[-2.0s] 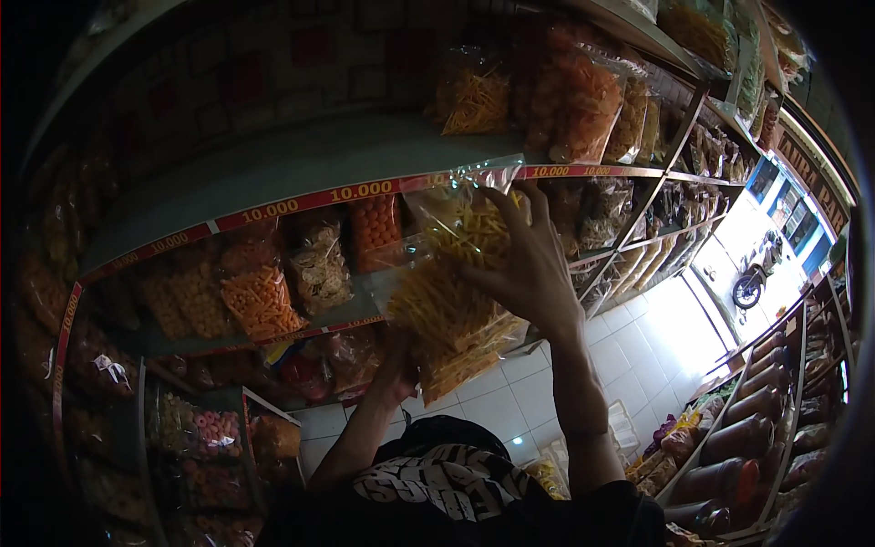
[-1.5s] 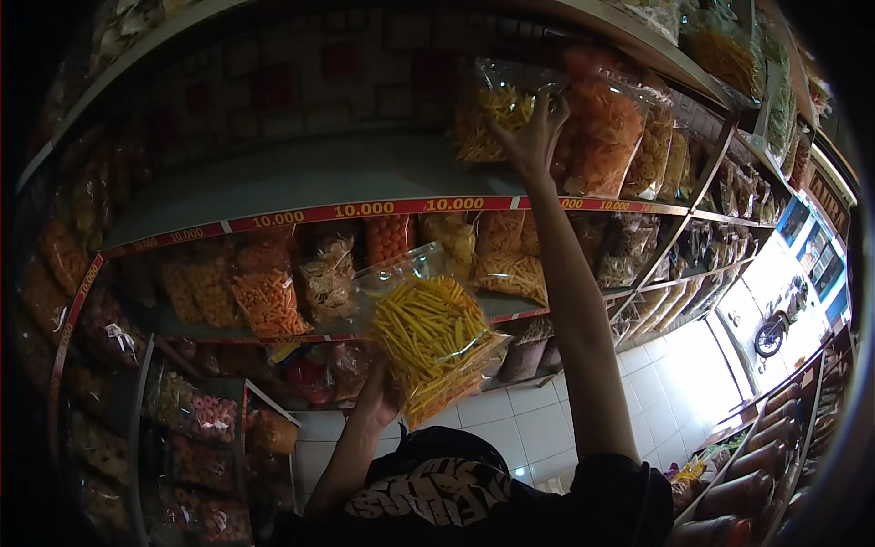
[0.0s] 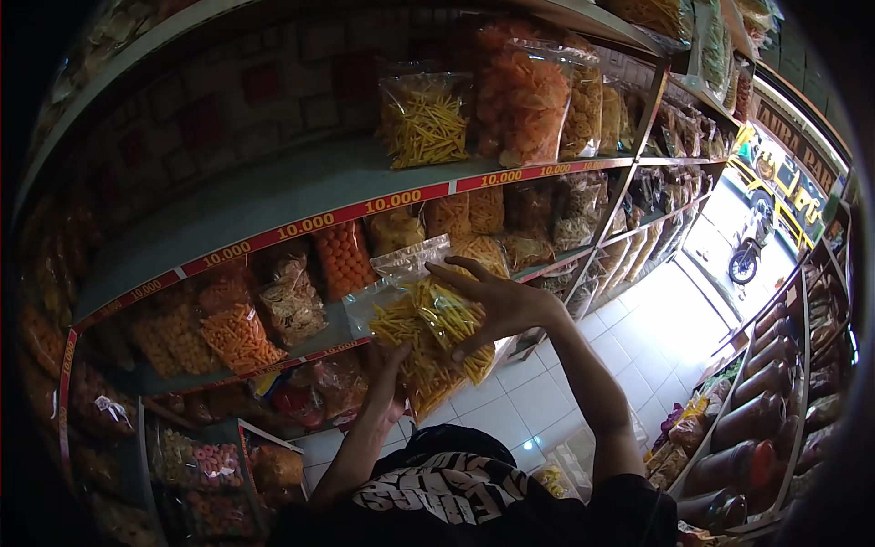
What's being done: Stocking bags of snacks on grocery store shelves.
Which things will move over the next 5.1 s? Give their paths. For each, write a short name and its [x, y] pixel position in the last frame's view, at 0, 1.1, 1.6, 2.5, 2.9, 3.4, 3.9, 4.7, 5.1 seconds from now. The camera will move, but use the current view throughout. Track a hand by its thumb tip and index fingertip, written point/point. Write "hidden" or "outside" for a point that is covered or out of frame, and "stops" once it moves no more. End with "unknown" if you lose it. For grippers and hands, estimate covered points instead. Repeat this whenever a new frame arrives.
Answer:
clear bag of yellow snack sticks: [453, 309] [475, 101] [423, 122] [435, 133] stops
clear bag of yellow snack sticks: [407, 335] [398, 335] [393, 330] [401, 299] [455, 209] [423, 262] [353, 192] [424, 58] [429, 66]
clear bag of orange snack sticks: [435, 392] [426, 400] [425, 390] [417, 325] [412, 291] [385, 294] [299, 206] [375, 57] [384, 58]
left hand: [404, 345]/[396, 328] [359, 352]/[377, 340] [358, 349]/[376, 338] [374, 331]/[377, 313] [372, 289]/[375, 275] [356, 270]/[351, 255] [292, 192]/[285, 182] [339, 44]/[352, 44] [393, 72]/[387, 36]
right hand: [463, 364]/[435, 267] [437, 135]/[491, 82] [427, 170]/[451, 105] [463, 350]/[414, 342] [472, 290]/[485, 219] [457, 323]/[455, 260] [388, 253]/[357, 185] [476, 97]/[452, 42] [480, 97]/[449, 49]

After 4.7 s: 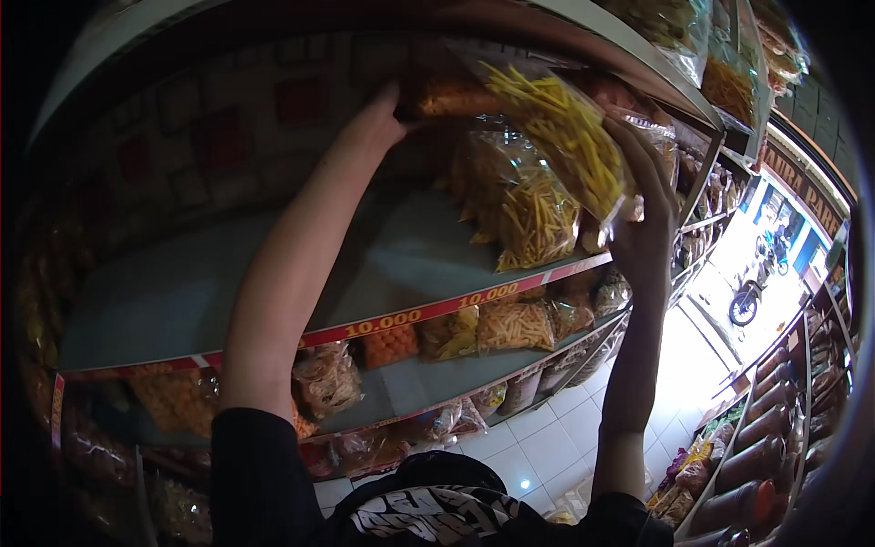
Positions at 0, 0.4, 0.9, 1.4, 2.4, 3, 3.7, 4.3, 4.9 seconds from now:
clear bag of yellow snack sticks: [561, 134] [544, 136] [531, 136] [546, 115] [528, 141] [522, 147] [529, 110] [492, 137] [515, 145]
clear bag of orange snack sticks: [451, 98] [457, 101] [455, 126] [455, 88] hidden hidden hidden hidden hidden
left hand: [411, 74]/[422, 76] [466, 120]/[463, 74] [462, 135]/[450, 104] [449, 96]/[444, 72] [462, 90]/[447, 76] [462, 118]/[461, 96] [521, 157]/[514, 151] [510, 165]/[482, 154] [455, 103]/[454, 78]
right hand: [608, 195]/[608, 130] [590, 183]/[579, 125] [563, 176]/[563, 125] [580, 162]/[584, 112] [540, 162]/[535, 116] [541, 182]/[530, 120] [549, 123]/[546, 93] [552, 161]/[540, 118] [503, 170]/[510, 121]

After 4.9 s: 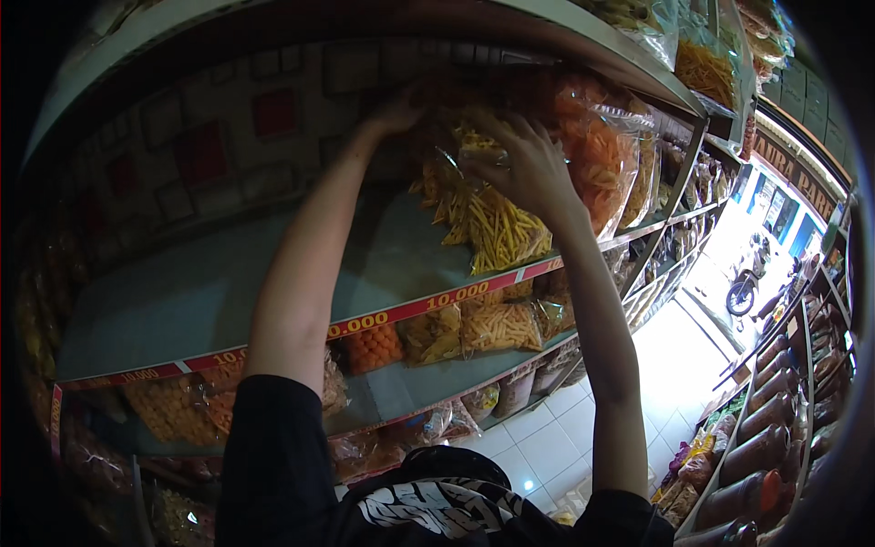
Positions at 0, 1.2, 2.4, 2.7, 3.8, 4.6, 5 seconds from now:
clear bag of yellow chips: hidden [561, 519] [561, 519] [561, 519] [565, 486] [596, 494] [591, 489]
clear bag of yellow chips: hidden [570, 534] [570, 534] [570, 534] [557, 527] [623, 504] [617, 504]
left hand: [426, 104]/[425, 79] [532, 483]/[546, 480] [597, 482]/[596, 486] [587, 489]/[585, 493] [576, 490]/[580, 489] [597, 497]/[600, 498] [605, 490]/[599, 492]
right hand: [471, 168]/[475, 117] outside [528, 536]/[530, 536] [546, 515]/[562, 523] [540, 527]/[550, 539] [620, 515]/[624, 525] [614, 498]/[609, 527]

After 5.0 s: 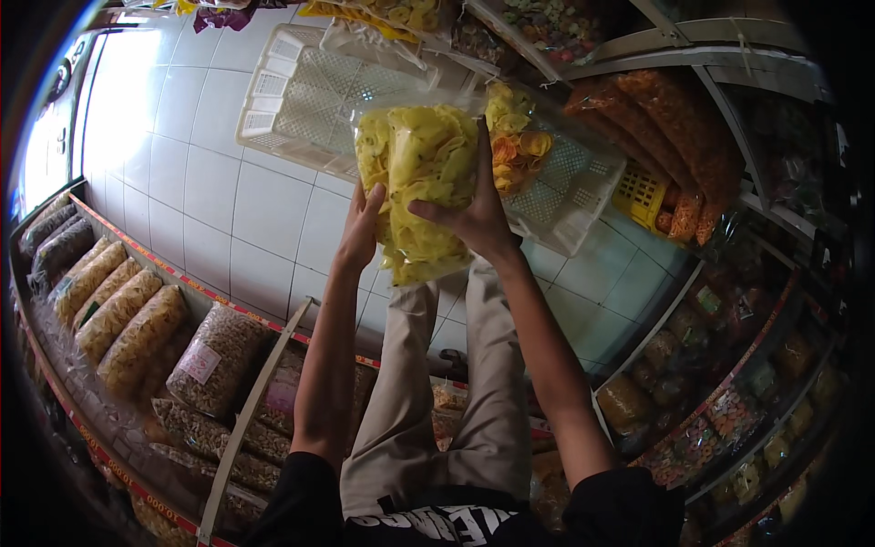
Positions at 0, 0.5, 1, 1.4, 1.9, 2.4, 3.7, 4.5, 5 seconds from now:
clear bag of yellow chips: [373, 164] [385, 162] [461, 387] [517, 532] outside outside outside outside outside
clear bag of yellow chips: [429, 191] [429, 213] [289, 378] outside outside hidden outside outside hidden
left hand: [378, 184]/[380, 165] [390, 237]/[387, 179] [334, 379]/[303, 265] outside/[359, 529] outside outside outside outside outside
right hand: [414, 213]/[479, 124] [403, 232]/[471, 139] [341, 391]/[319, 220] outside outside unknown

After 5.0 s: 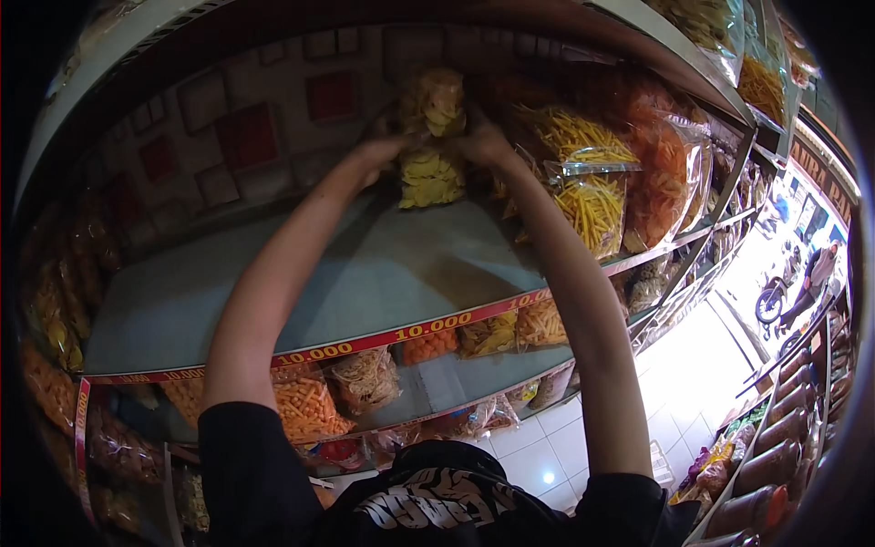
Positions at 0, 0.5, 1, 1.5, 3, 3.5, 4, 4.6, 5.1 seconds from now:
clear bag of yellow chips: [608, 537] [608, 537] [608, 537] [608, 537] [608, 537] [606, 533] [626, 530] [630, 499] [669, 480]
clear bag of yellow chips: hidden hidden hidden hidden [609, 545] [609, 545] [609, 545] [590, 544] [673, 508]
left hand: [430, 137]/[402, 113] [439, 137]/[413, 120] [446, 137]/[421, 108] [536, 323]/[547, 306] [616, 516]/[616, 518] [593, 514]/[594, 517] [589, 526]/[600, 532] [614, 496]/[612, 493] [652, 485]/[659, 477]
right hand: [421, 147]/[452, 105] [428, 149]/[450, 103] [453, 182]/[463, 130] [581, 497]/[586, 476] outside [581, 538]/[585, 540] [608, 536]/[612, 536] outside [669, 522]/[676, 517]

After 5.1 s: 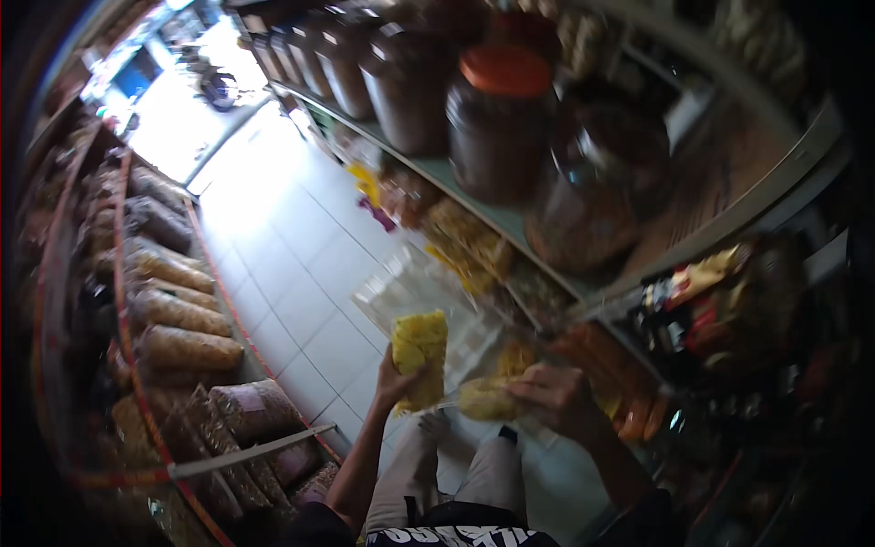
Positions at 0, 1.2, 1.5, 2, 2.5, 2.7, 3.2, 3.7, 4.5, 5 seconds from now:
left hand: [427, 365]/[411, 338] outside unknown

